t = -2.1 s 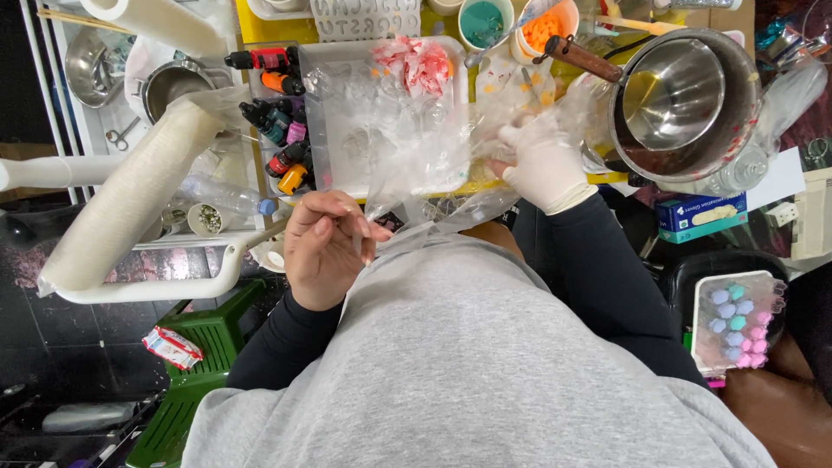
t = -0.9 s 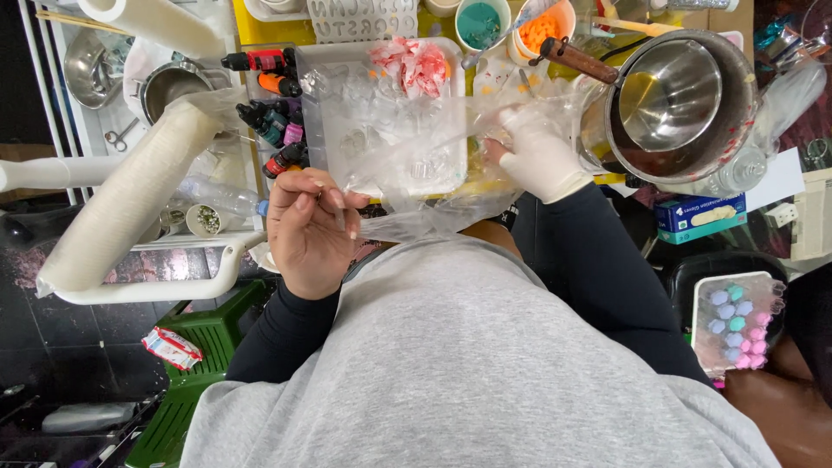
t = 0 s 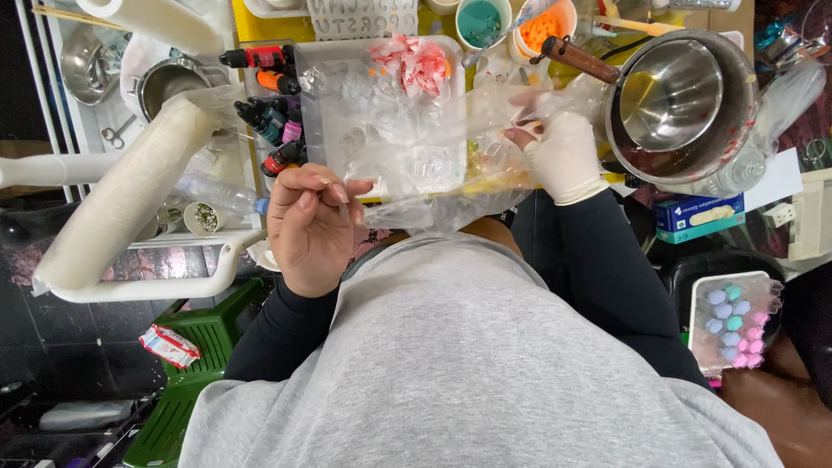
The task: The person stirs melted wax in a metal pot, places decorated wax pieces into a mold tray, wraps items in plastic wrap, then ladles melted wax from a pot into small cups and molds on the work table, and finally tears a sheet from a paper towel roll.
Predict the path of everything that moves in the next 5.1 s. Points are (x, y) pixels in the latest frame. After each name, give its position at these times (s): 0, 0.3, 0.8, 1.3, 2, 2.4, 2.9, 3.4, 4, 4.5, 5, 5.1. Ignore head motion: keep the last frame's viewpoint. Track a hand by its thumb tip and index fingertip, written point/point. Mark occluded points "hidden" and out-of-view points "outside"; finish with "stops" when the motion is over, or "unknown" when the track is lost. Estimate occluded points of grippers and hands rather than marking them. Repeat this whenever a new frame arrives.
clear plastic wrap sheet: (449, 162) (450, 163) (457, 172) (463, 178) (455, 169) (437, 196) (416, 230) (360, 270) (451, 243) (527, 233) (765, 234) (777, 219)
left hand: (309, 192)/(318, 187) (346, 208)/(355, 201) (364, 232)/(378, 223) (369, 234)/(382, 226) (374, 262)/(395, 259) (337, 307)/(353, 319) (227, 437)/(292, 430) (208, 451)/(277, 441) (394, 376)/(428, 358) (591, 350)/(642, 325) (673, 246)/(682, 228) (693, 246)/(694, 227)
right hand: (506, 134)/(515, 102) (516, 145)/(506, 123) (502, 225)/(500, 169) (501, 210)/(511, 182) (495, 213)/(484, 200) (500, 137)/(495, 94) (438, 162)/(428, 142) (417, 162)/(431, 146) (527, 267)/(512, 256) (572, 268)/(565, 260) outside outside

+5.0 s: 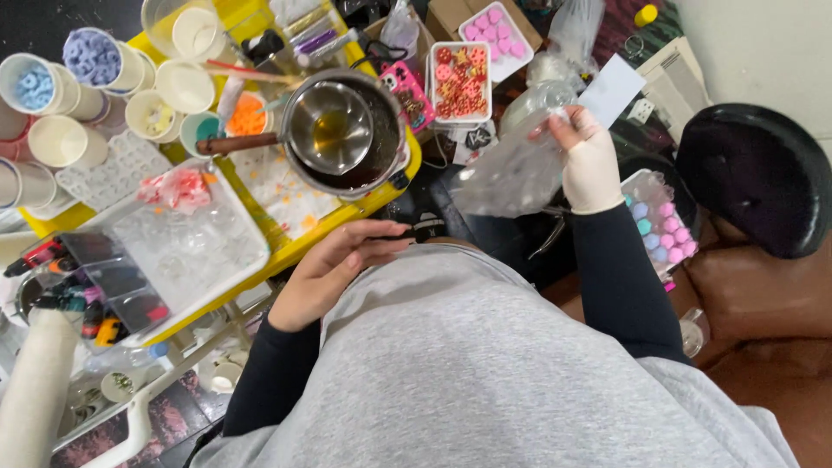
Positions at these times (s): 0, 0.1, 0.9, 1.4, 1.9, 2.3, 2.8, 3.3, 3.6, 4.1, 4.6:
clear plastic wrap sheet: (517, 169) (540, 144) (504, 60) (509, 62) (482, 65) (440, 71) (440, 71) (440, 71) hidden hidden hidden
small steel saucepan with wooden handle: (326, 127) (326, 127) (326, 127) (326, 127) (326, 127) (326, 127) (326, 143) (324, 134) (322, 129) (320, 128) (283, 125)
left hand: (363, 256)/(391, 226) (378, 247)/(403, 219) (399, 202)/(408, 178) (404, 198)/(415, 175) (276, 208)/(282, 200) (264, 174)/(238, 130) (270, 183)/(255, 176) (270, 191)/(257, 178) (270, 189)/(258, 179) (271, 193)/(259, 180) (243, 193)/(234, 175)
right hand: (554, 117)/(547, 111) (578, 90)/(574, 87) (520, 63)/(523, 63) (527, 65)/(532, 57) (467, 68)/(459, 61) (451, 116)/(445, 108) (439, 106)/(436, 99) (445, 87)/(440, 81) (437, 87)/(430, 82) (430, 86)/(423, 80) (424, 87)/(418, 81)

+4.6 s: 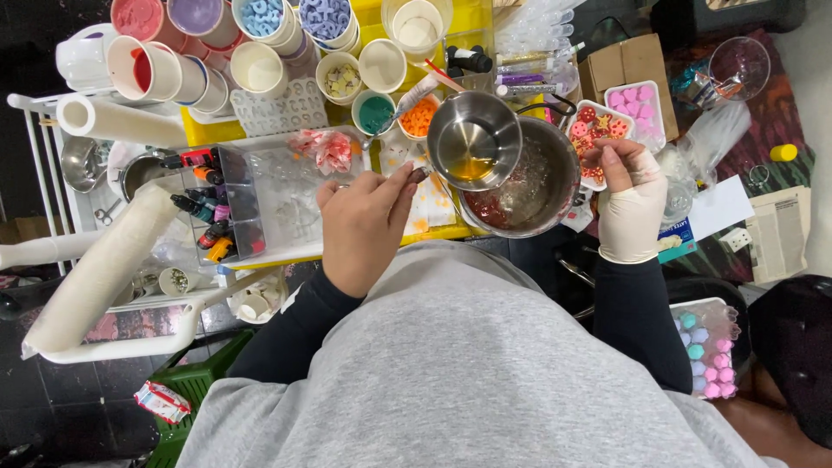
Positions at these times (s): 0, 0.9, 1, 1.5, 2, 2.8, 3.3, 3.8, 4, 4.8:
small steel saucepan with wooden handle: (473, 140) (503, 156) (501, 162) (443, 170) (369, 180) (343, 200) (345, 203) (315, 178) stops
metal spoon with wrapped handle: (406, 105) (406, 105) (406, 105) (406, 105) (406, 105) (382, 65) (376, 55) (395, 155) (391, 131) (411, 159)
small cup of orange wax pieces: (419, 116) (419, 116) (419, 116) (419, 116) (419, 116) (419, 116) (419, 116) (419, 116) (419, 116) (402, 133)
left hand: (412, 188)/(411, 168) (429, 194)/(431, 180) (434, 196)/(434, 182) (383, 215)/(377, 208) (323, 238)/(322, 231) (293, 252)/(296, 241) (291, 256)/(292, 240) (270, 238)/(271, 226) stops
right hand: (606, 153)/(600, 143) (631, 148)/(623, 140) (629, 154)/(623, 146) (622, 154)/(615, 144) (526, 137)/(521, 133) (398, 94)/(389, 76) (390, 87)/(408, 70) (385, 174)/(396, 154) (394, 149)/(399, 137) (400, 158)/(415, 158)

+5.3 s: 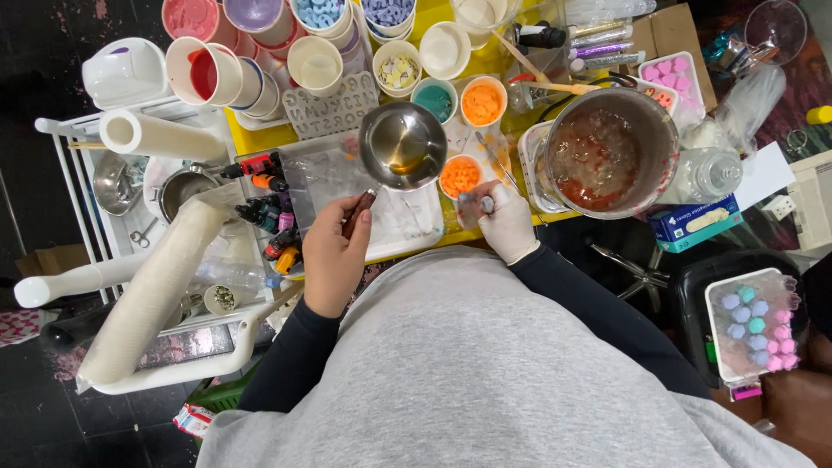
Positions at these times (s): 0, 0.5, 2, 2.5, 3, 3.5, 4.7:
small steel saucepan with wooden handle: (403, 146) (455, 86) (496, 70) (492, 76) stops
metal spoon with wrapped handle: (478, 204) (502, 193) (496, 130) (496, 132) (494, 133) (497, 136) (499, 154)
left hand: (366, 213)/(363, 202) (412, 160)/(406, 142) (438, 131)/(444, 114) (436, 136)/(440, 122) stops
right hand: (470, 203)/(479, 195) (483, 216)/(494, 201) (492, 158)/(504, 144) (492, 162)/(506, 146) (488, 171)/(508, 144) (494, 172)/(512, 149) (493, 187)/(510, 169)

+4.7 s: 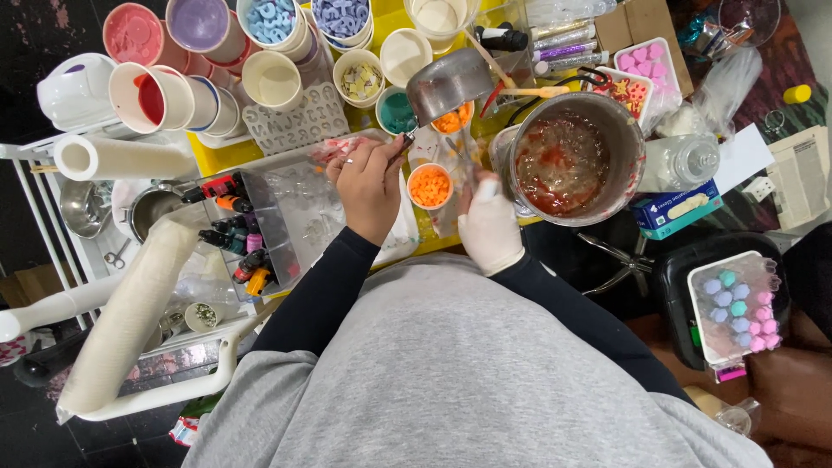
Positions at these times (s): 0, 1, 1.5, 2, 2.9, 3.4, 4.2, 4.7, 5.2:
small steel saucepan with wooden handle: (450, 86) (450, 84) (444, 81) (435, 82) (446, 84) (442, 80) (416, 75) (349, 122) (316, 161)
metal spoon with wrapped handle: (471, 160) (466, 165) (468, 164) (475, 159) (468, 154) (470, 167) (477, 170) (461, 180) (440, 172)
left hand: (402, 155)/(402, 140) (400, 154)/(401, 140) (398, 155)/(397, 141) (397, 158)/(390, 145) (399, 159)/(398, 147) (400, 159)/(396, 146) (385, 157)/(377, 145) (314, 209)/(321, 200) (293, 247)/(298, 234)
right hand: (467, 193)/(483, 175) (468, 207)/(482, 180) (470, 200)/(485, 181) (473, 187)/(487, 173) (470, 189)/(479, 172) (473, 200)/(486, 183) (477, 200)/(490, 185) (452, 211)/(476, 188) (436, 204)/(445, 164)

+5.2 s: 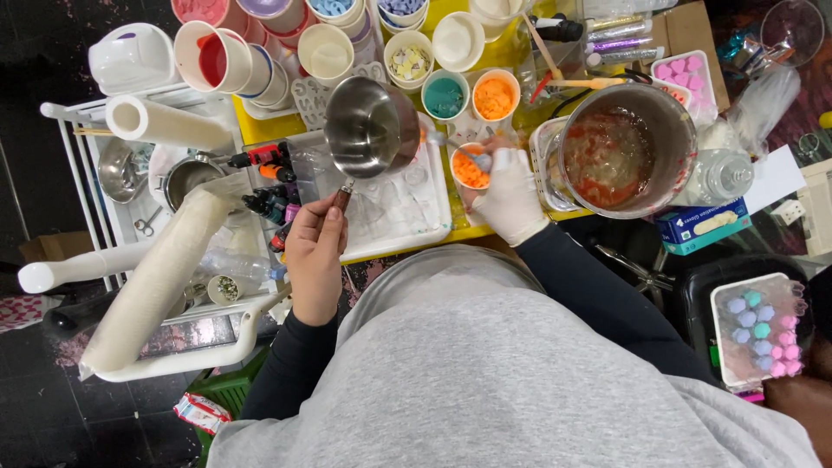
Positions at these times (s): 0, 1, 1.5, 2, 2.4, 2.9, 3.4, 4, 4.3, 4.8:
small steel saucepan with wooden handle: (370, 127) (371, 136) (403, 149) (478, 162) (490, 168) stops
metal spoon with wrapped handle: (478, 159) (470, 94) (479, 107) (610, 174) (631, 173) (464, 211) (464, 224) (413, 207) (428, 185) (438, 181)
small cup of orange wax pieces: (471, 168) (499, 78) (497, 94) stops
left hand: (335, 212)/(339, 202) (344, 216)/(347, 208) (371, 219)/(375, 211) (441, 218)/(442, 208) (457, 222)/(451, 213) (466, 246)/(468, 235) (472, 249)/(462, 237) (416, 216)/(398, 208) (428, 198)/(414, 196) (448, 205)/(427, 206)
right hand: (470, 191)/(484, 151) (487, 111)/(504, 88) (494, 120)/(510, 99) (566, 207)/(578, 186) (601, 221)/(614, 176) (470, 257)/(469, 217) (460, 263)/(449, 220) (531, 243)/(521, 211) (529, 248)/(519, 213) (531, 252)/(518, 223)

